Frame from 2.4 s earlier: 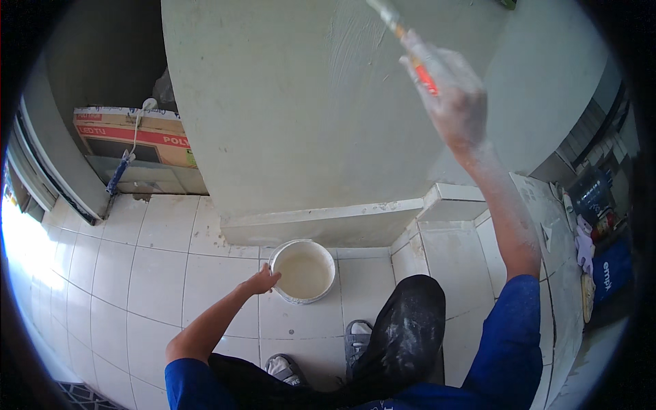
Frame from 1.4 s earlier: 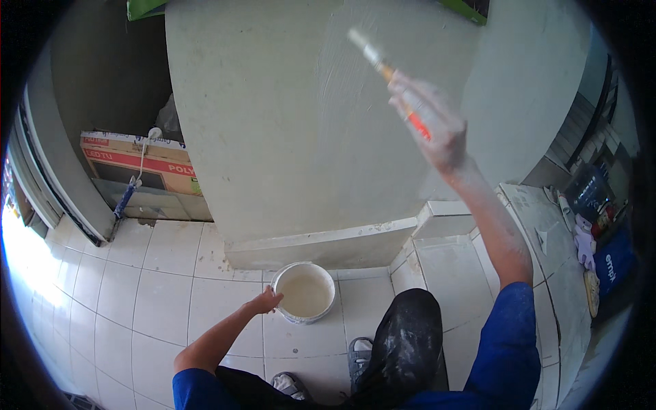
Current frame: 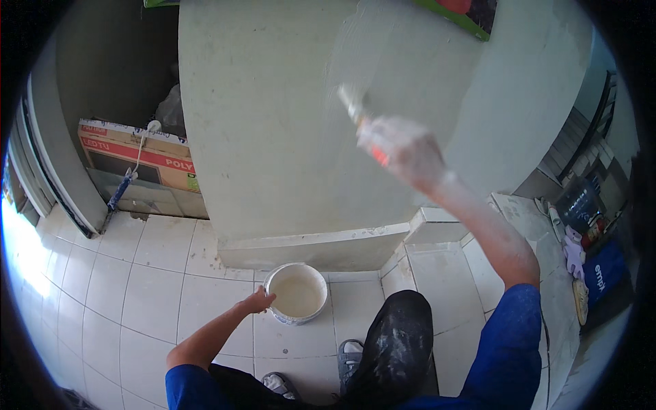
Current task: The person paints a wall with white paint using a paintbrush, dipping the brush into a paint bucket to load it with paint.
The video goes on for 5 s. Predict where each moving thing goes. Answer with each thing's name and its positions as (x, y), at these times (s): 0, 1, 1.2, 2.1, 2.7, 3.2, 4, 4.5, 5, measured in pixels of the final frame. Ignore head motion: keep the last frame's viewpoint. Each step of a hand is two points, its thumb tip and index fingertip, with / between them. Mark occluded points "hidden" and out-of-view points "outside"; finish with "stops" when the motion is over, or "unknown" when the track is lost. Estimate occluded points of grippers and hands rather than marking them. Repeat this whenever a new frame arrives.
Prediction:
paintbrush with orange handle: (362, 123) (397, 53) (352, 129) (373, 32) (371, 34) (360, 88) (392, 26) (341, 167) (386, 68)
right hand: (372, 137)/(371, 130) (397, 75)/(397, 60) (356, 154)/(355, 145) (374, 60)/(373, 45) (373, 60)/(369, 48) (364, 99)/(362, 89) (386, 49)/(383, 35) (354, 173)/(350, 163) (385, 89)/(385, 73)

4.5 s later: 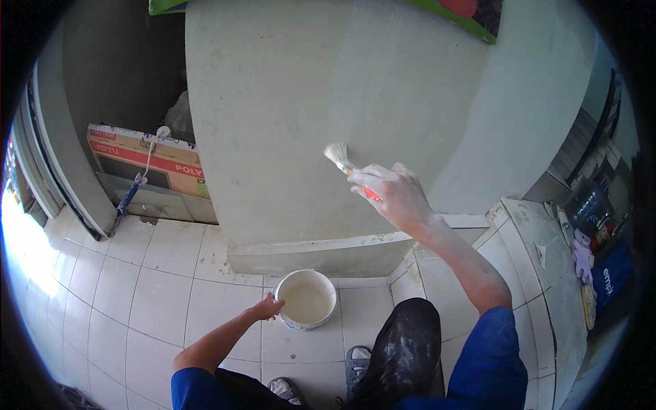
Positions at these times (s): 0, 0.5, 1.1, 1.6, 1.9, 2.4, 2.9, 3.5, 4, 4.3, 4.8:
paintbrush with orange handle: (352, 174) (395, 74) (391, 101) (365, 150) (391, 108) (386, 111) (351, 187) (347, 197) (313, 288) (315, 297) (311, 292)
right hand: (365, 180)/(360, 170) (394, 96)/(395, 79) (391, 115)/(390, 103) (371, 164)/(368, 149) (391, 125)/(392, 111) (390, 130)/(392, 112) (358, 190)/(357, 181) (352, 216)/(348, 204) (318, 288)/(314, 283) (318, 305)/(319, 303) (313, 293)/(316, 293)

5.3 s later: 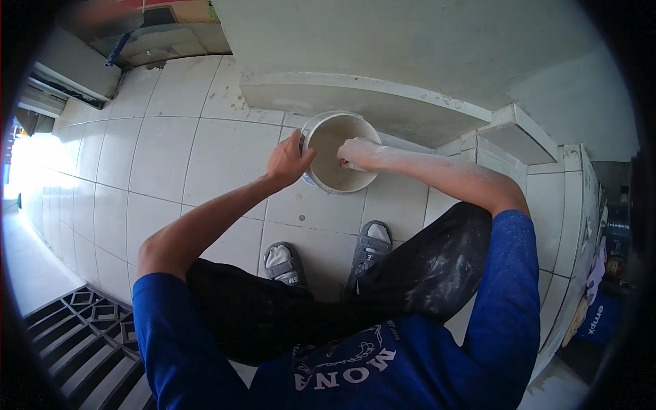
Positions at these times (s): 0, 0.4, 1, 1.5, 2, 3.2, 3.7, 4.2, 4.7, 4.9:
paintbrush with orange handle: (344, 161) (346, 144) (359, 116) (369, 129) (405, 75) (406, 66) (412, 55) (451, 28) (405, 67) (402, 71)
white paint bucket: (340, 154) (334, 151) (331, 148) stops
left hand: (311, 149)/(298, 143) (305, 148)/(292, 145) (299, 141)/(287, 139) (298, 137)/(287, 134) (280, 121)/(278, 135) (287, 132)/(278, 145) (285, 136)/(277, 148) stops
right hand: (348, 165)/(345, 164) (349, 149)/(347, 146) (377, 96)/(370, 106) (383, 108)/(378, 119) (439, 64)/(422, 69) (409, 91)/(409, 71) (422, 83)/(424, 64) (446, 58)/(453, 41) (410, 92)/(410, 76) (408, 92)/(406, 78)

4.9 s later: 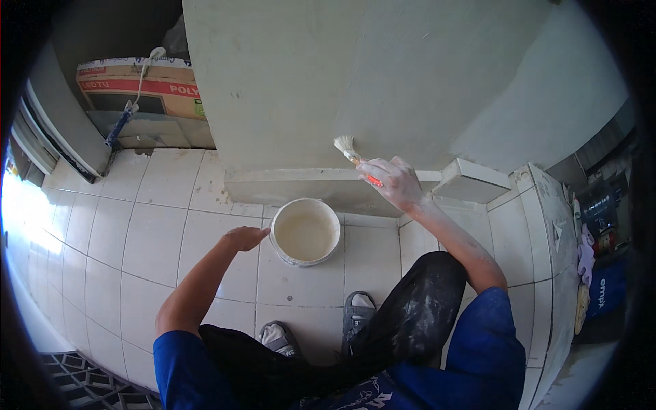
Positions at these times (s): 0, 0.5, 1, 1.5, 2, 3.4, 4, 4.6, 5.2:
paintbrush with orange handle: (358, 161) (413, 58) (362, 151) (415, 58) (469, 14) (392, 88) outside outside (357, 141)
left hand: (267, 229)/(258, 237) (263, 234)/(253, 237) (263, 238)/(253, 239) (261, 243)/(252, 244) stops
right hand: (364, 178)/(362, 166) (403, 90)/(408, 77) (366, 169)/(364, 160) (416, 94)/(415, 80) (462, 32)/(468, 19) (398, 92)/(392, 85) (450, 7)/outside (454, 4)/outside (356, 153)/(354, 147)

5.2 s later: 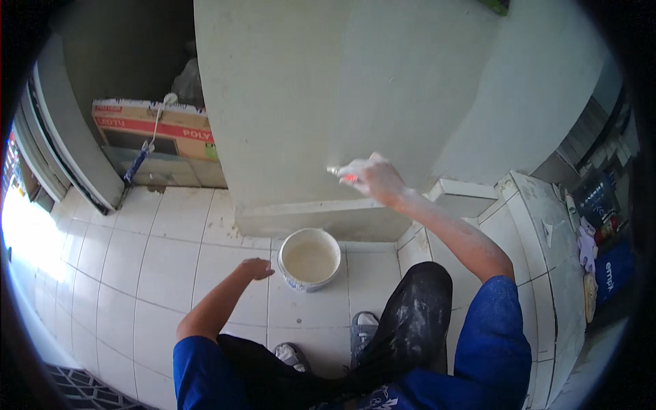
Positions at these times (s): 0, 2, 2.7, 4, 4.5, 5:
paintbrush with orange handle: (343, 174) (351, 206) (313, 256) (340, 254) (359, 222) (374, 201)
left hand: (273, 272)/(266, 269) (266, 275)/(260, 273) (267, 274)/(259, 271) (285, 264)/(277, 270) (285, 264)/(280, 270) (289, 265)/(283, 270)
right hand: (344, 184)/(342, 179) (357, 223)/(355, 216) (321, 257)/(316, 252) (354, 242)/(350, 249) (377, 216)/(369, 222) (381, 208)/(382, 197)

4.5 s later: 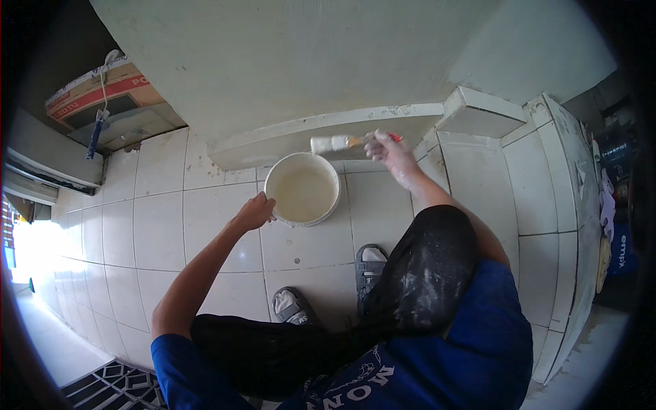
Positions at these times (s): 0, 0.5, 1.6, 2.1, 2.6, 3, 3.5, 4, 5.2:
paintbrush with orange handle: (355, 141) (372, 113) (374, 104) (376, 101) (367, 110) (361, 103) (362, 101) (363, 104) (380, 112)
right hand: (377, 132)/(368, 140) (382, 123)/(382, 108) (380, 124)/(381, 108) (382, 122)/(382, 106) (374, 127)/(374, 111) (367, 121)/(368, 106) (369, 118)/(368, 103) (372, 123)/(373, 106) (387, 123)/(384, 108)

